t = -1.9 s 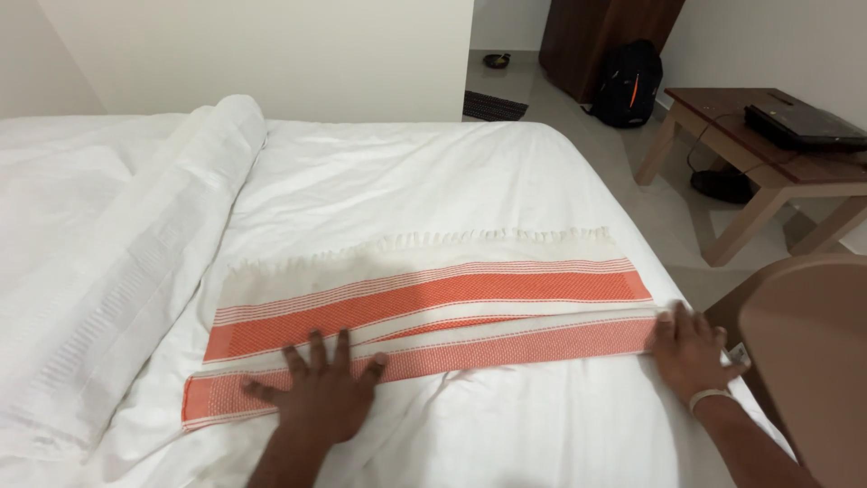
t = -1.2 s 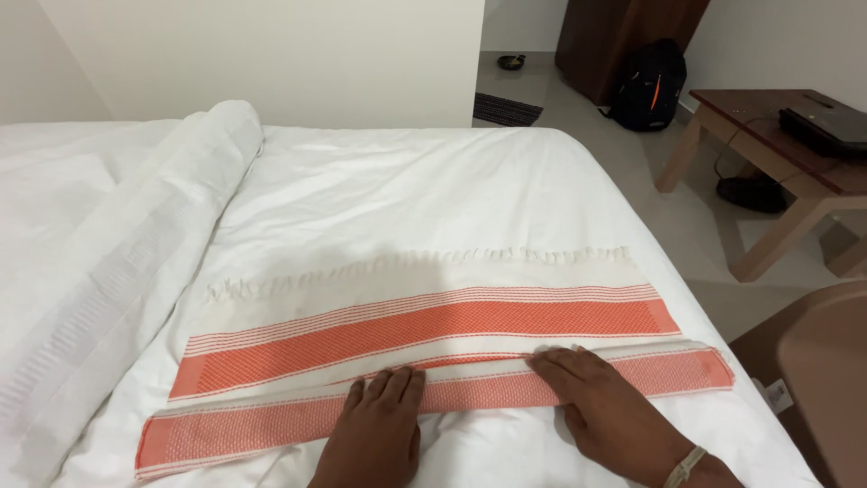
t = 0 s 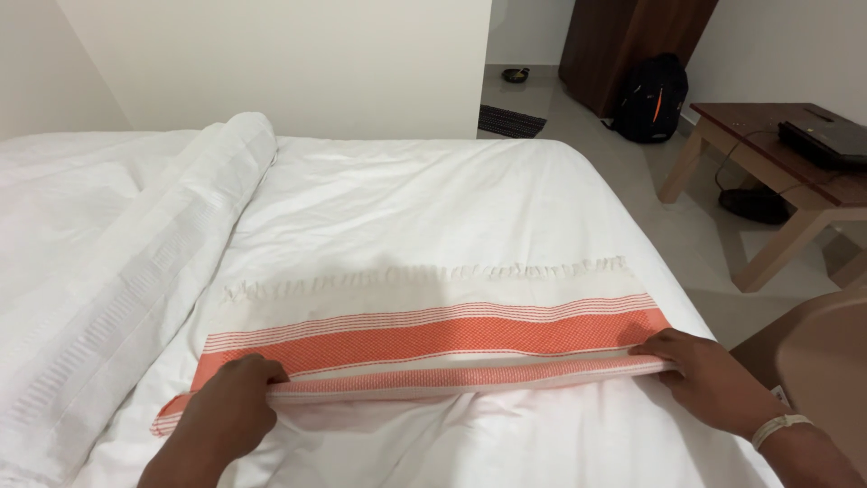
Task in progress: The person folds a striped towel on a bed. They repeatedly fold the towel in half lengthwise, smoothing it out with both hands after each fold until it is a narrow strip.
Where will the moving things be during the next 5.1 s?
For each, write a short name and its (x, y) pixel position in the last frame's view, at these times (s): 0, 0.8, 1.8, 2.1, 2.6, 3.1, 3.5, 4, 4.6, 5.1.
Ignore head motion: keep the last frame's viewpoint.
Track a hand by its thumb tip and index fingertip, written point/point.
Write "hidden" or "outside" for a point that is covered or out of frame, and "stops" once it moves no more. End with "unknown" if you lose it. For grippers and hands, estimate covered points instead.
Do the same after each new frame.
white towel with orange stripes: (433, 336) (443, 336) (437, 336) (428, 362) (434, 360) (443, 352) (417, 351) (430, 355) (426, 361) (425, 361)
left hand: (251, 404)/(278, 383) (227, 396)/(226, 379) (180, 370)/(165, 391) (169, 403)/(141, 423) (225, 377)/(211, 363) (424, 401)/(383, 350) (324, 386)/(282, 362) (384, 408)/(348, 371) (419, 413)/(387, 369) (413, 417)/(382, 371)
right hand: (655, 377)/(634, 350) (683, 366)/(687, 358) (689, 321)/(693, 330) (694, 337)/(692, 348) (678, 341)/(685, 327) (461, 412)/(468, 356) (625, 374)/(638, 337) (536, 389)/(536, 342) (636, 360)/(654, 333) (701, 377)/(711, 366)

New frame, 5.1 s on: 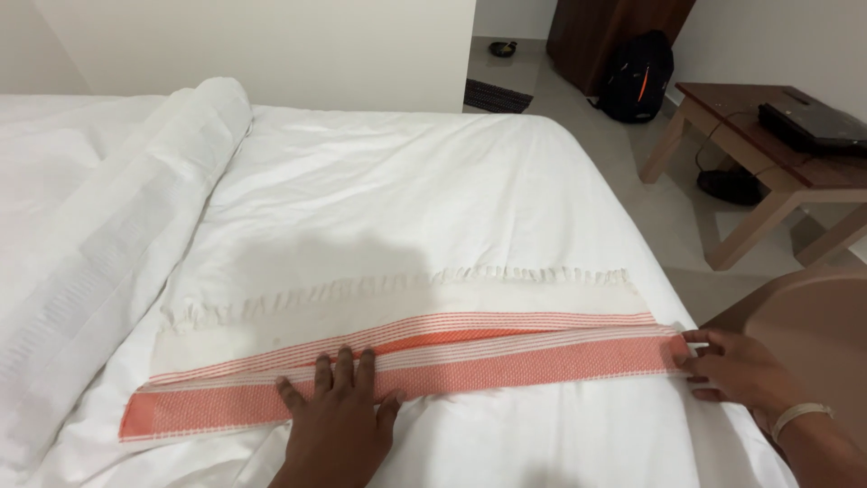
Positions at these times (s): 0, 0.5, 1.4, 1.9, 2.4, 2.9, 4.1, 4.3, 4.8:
white towel with orange stripes: (406, 342) (408, 341) (418, 333) (416, 337) (419, 333) (413, 333) (414, 341) (417, 347) (427, 364)
left hand: (393, 398)/(362, 353) (396, 394)/(362, 349) (382, 369)/(368, 334) (317, 353)/(304, 319) (419, 359)/(403, 328) (283, 372)/(249, 343) (273, 404)/(307, 352) (264, 402)/(297, 375) (231, 412)/(253, 409)
right hand: (678, 355)/(687, 344) (701, 349)/(698, 335) (396, 374)/(396, 335) (563, 303)/(570, 264) (524, 416)/(529, 349) (525, 389)/(522, 316) (612, 368)/(574, 335) (602, 371)/(590, 350) (638, 391)/(637, 370)

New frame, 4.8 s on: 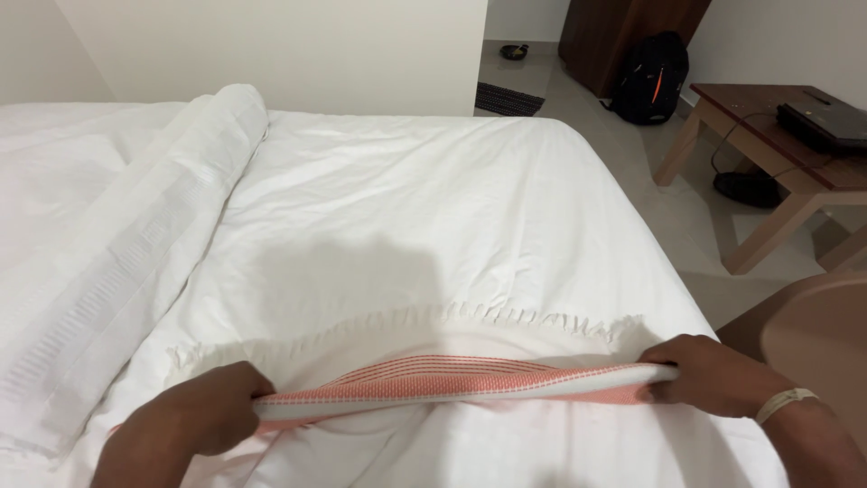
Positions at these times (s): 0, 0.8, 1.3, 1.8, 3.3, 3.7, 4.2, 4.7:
white towel with orange stripes: (433, 366) (425, 357) (424, 355) (432, 379) (428, 403) (435, 403) (434, 400) (433, 393)
left hand: (243, 411)/(265, 409) (183, 406)/(165, 411) (171, 376)/(161, 392) (178, 412)/(167, 427) (379, 387)/(366, 400) (347, 397)/(357, 390) (324, 388)/(313, 385) (348, 435)/(372, 384)
right hand: (644, 395)/(644, 373) (669, 348)/(686, 362) (690, 329)/(691, 342) (690, 351)/(685, 346) (507, 377)/(522, 392) (535, 373)/(570, 405) (624, 358)/(636, 367) (561, 423)/(536, 378)

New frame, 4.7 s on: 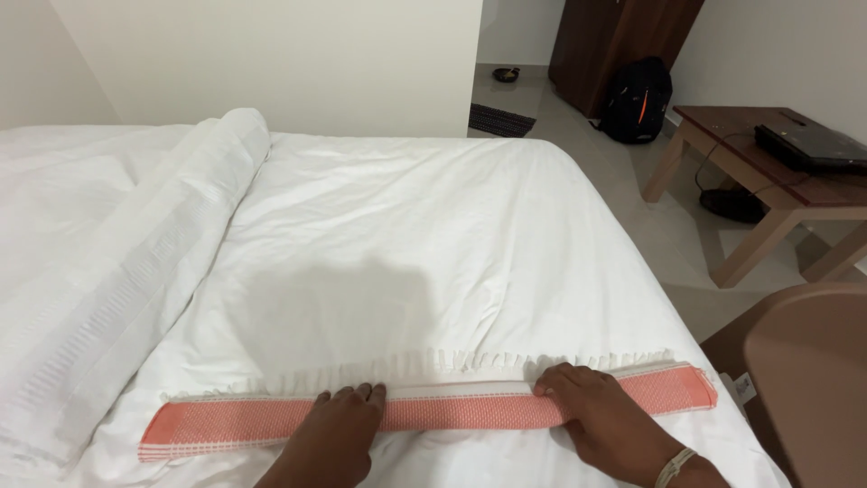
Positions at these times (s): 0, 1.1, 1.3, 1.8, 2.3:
white towel with orange stripes: (433, 400) (437, 356) (435, 354) stops
left hand: (351, 443)/(374, 392) (248, 372)/(217, 353) (212, 377)/(153, 364) (199, 360)/(206, 384) (169, 373)/(165, 391)
right hand: (559, 427)/(534, 383) (640, 328)/(662, 320) (653, 326)/(688, 320) (657, 328)/(654, 344) (668, 321)/(654, 331)

